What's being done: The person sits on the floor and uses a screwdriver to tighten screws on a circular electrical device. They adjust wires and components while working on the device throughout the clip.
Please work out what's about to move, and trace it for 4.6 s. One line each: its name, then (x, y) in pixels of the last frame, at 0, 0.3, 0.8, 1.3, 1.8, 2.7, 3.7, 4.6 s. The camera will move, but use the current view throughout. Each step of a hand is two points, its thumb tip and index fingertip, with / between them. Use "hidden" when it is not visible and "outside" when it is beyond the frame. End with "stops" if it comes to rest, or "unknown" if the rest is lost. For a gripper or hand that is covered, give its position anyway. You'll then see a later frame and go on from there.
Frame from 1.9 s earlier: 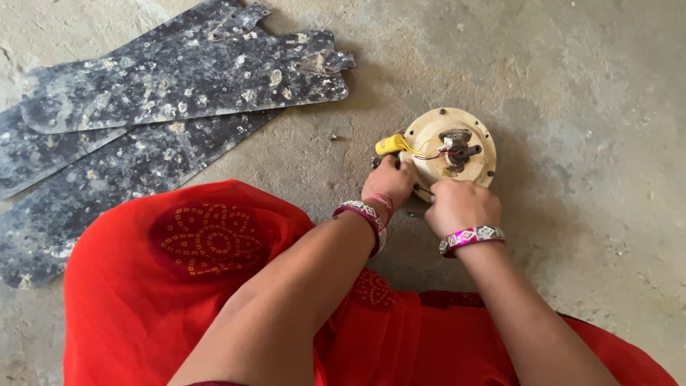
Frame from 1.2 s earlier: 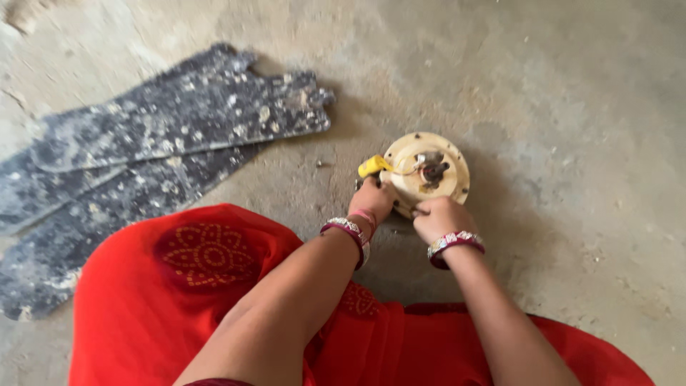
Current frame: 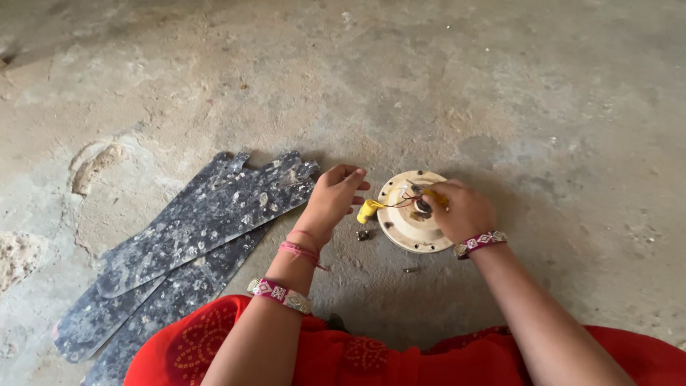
cream ceiling fan motor: (418, 211) (419, 212) (426, 214) (437, 216) (440, 215) (427, 207) (425, 217) (425, 217)
yellow-handled screwdriver: (432, 194) (431, 194) (432, 198) (441, 198) (452, 196) (440, 188) (493, 208) (440, 207)
left hand: (361, 172)/(364, 176) (361, 171)/(367, 174) (365, 176)/(368, 178) (366, 178)/(368, 181) (363, 178)/(365, 182) (356, 180)/(363, 178) (323, 225)/(322, 222) (411, 212)/(403, 206)
right hand: (426, 198)/(428, 191) (428, 199)/(432, 193) (431, 208)/(441, 196) (443, 209)/(454, 201) (448, 205)/(455, 191) (429, 195)/(439, 182) (475, 213)/(480, 205) (427, 220)/(421, 212)

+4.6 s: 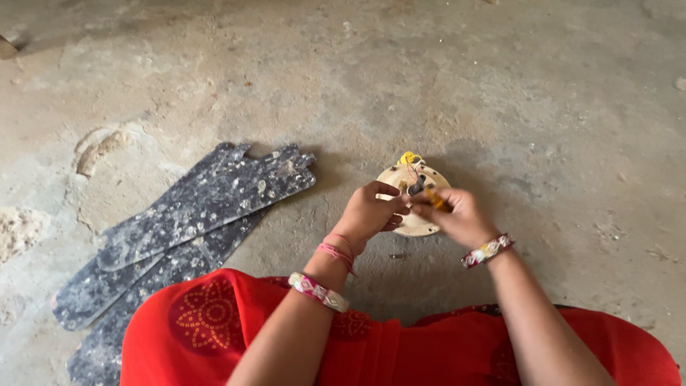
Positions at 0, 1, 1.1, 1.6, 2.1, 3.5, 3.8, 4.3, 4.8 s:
yellow-handled screwdriver: (432, 196) (452, 216) (452, 216) (452, 218) (449, 219) (442, 220) (442, 221) (443, 222) (462, 206)
right hand: (420, 208)/(414, 201) (450, 230)/(449, 223) (450, 229)/(449, 223) (448, 228)/(447, 222) (448, 229)/(447, 217) (448, 228)/(445, 220) (449, 228)/(444, 218) (443, 229)/(449, 222) (456, 219)/(462, 211)

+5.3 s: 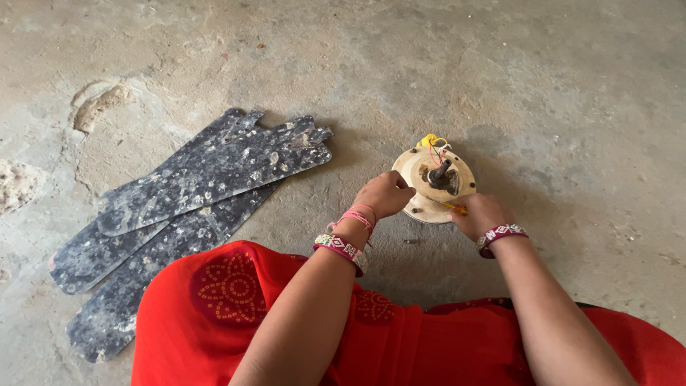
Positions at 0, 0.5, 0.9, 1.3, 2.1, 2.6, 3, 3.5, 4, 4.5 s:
yellow-handled screwdriver: (452, 207) (456, 203) (454, 205) (453, 205) (478, 210) (477, 210) (475, 211) (474, 210) (468, 207) (469, 198)
right hand: (451, 215)/(451, 205) (450, 217)/(454, 202) (448, 214)/(452, 203) (449, 215)/(450, 204) (481, 217)/(477, 207) (479, 218)/(475, 206) (477, 218)/(473, 207) (469, 215)/(475, 198) (473, 210)/(478, 193) (465, 194)/(478, 189)

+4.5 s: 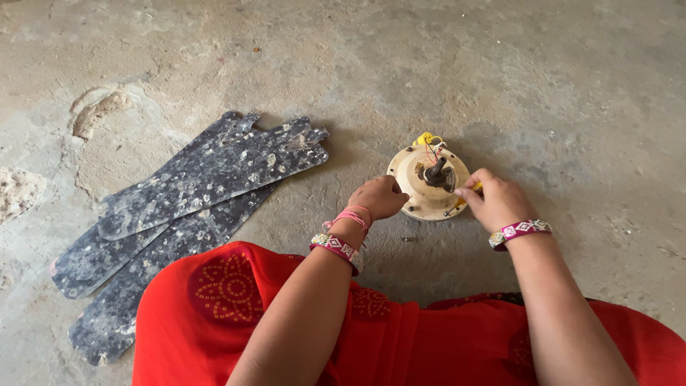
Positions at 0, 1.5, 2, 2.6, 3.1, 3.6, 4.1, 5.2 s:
right hand: (461, 193)/(474, 187) (462, 186)/(469, 184) (477, 183)/(471, 176) (458, 186)/(473, 186) (471, 189)/(468, 181) (464, 182)/(469, 183) (477, 191)/(470, 181) (473, 184)/(470, 178)

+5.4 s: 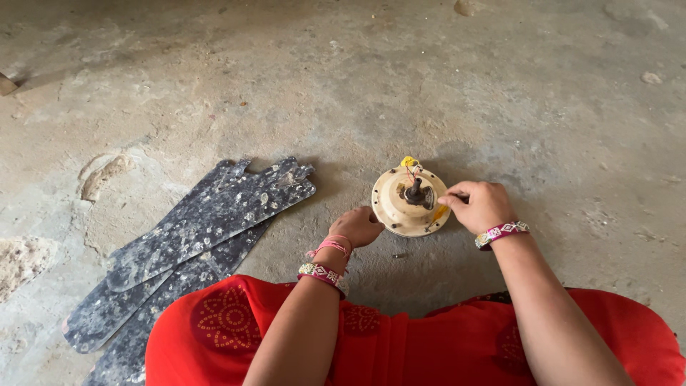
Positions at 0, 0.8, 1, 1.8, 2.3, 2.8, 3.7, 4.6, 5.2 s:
yellow-handled screwdriver: (439, 212) (472, 228) (492, 239) (469, 194) (433, 205) (432, 205) (423, 208) (419, 216) (417, 219)
left hand: (385, 226)/(377, 224) (384, 225)/(377, 223) (383, 228)/(376, 224) (380, 230)/(374, 228) (380, 231)/(372, 228) (381, 231)/(373, 228) (399, 212)/(396, 205) (415, 211)/(424, 204) (417, 209)/(420, 201)
right hand: (440, 199)/(448, 195) (460, 195)/(462, 196) (492, 200)/(494, 201) (466, 196)/(468, 186) (429, 214)/(427, 202) (430, 214)/(427, 205) (416, 219)/(422, 208) (418, 223)/(417, 215) (415, 227)/(416, 214)

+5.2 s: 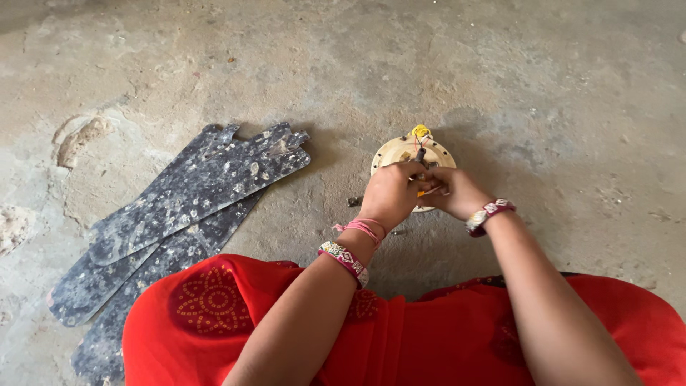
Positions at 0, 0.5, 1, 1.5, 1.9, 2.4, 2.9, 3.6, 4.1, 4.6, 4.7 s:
yellow-handled screwdriver: (421, 193) (424, 188) (420, 193) (421, 185) (416, 196) (415, 194) (420, 183) (422, 187) (438, 176) (434, 179) (433, 180)
left hand: (422, 183)/(426, 174) (428, 193)/(436, 174) (420, 183)/(425, 174) (430, 189)/(428, 177) (415, 186)/(430, 172) (423, 182)/(415, 177) (428, 192)/(416, 173) (425, 189)/(415, 178) (400, 154)/(400, 159) (379, 155)/(386, 167) (379, 157)/(386, 170)
right hand: (418, 201)/(420, 187) (420, 198)/(424, 192) (416, 202)/(415, 181) (424, 195)/(425, 188) (417, 196)/(412, 186) (420, 197)/(421, 188) (419, 198)/(421, 186) (418, 204)/(426, 195) (432, 176)/(433, 175) (424, 186)/(422, 185) (424, 186)/(421, 184)

